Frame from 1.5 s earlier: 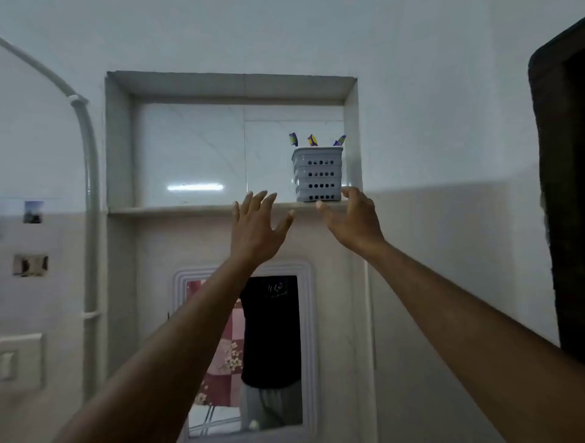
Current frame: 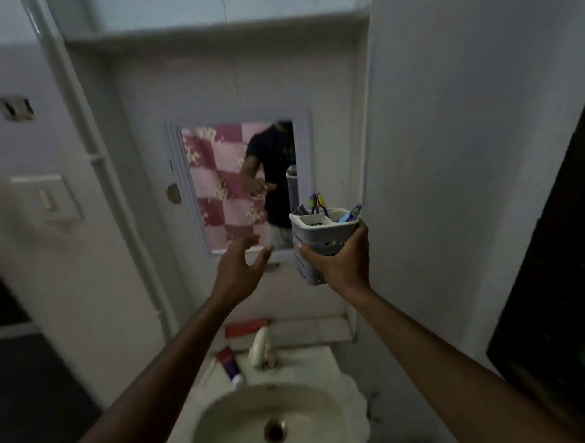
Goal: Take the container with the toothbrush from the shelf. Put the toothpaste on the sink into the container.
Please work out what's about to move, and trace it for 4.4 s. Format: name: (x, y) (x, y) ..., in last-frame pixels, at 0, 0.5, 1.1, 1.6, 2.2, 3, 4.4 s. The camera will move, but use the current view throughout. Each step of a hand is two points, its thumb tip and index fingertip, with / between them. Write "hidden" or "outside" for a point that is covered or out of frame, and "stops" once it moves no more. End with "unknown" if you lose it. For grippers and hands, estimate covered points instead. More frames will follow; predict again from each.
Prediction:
gray perforated toothbrush container: (324, 245) (296, 285) (304, 304) (305, 309) (310, 306) stops
purple and red toothpaste tube with white cap: (229, 366) (229, 366) (238, 314) (287, 269) (309, 288) stops
orange-red toothpaste tube: (247, 328) (247, 328) (247, 328) (247, 328) (254, 278) (252, 287) (286, 293)
left hand: (270, 245)/(258, 238) (249, 291)/(242, 288) (237, 328)/(242, 317) (292, 281)/(296, 269) (247, 293)/(248, 290) (247, 302)/(236, 295) (296, 289)/(293, 290)
right hand: (300, 244)/(345, 218) (277, 290)/(315, 269) (287, 326)/(321, 305) (281, 320)/(321, 310) (289, 321)/(322, 315) (286, 321)/(321, 316) (283, 324)/(328, 309)

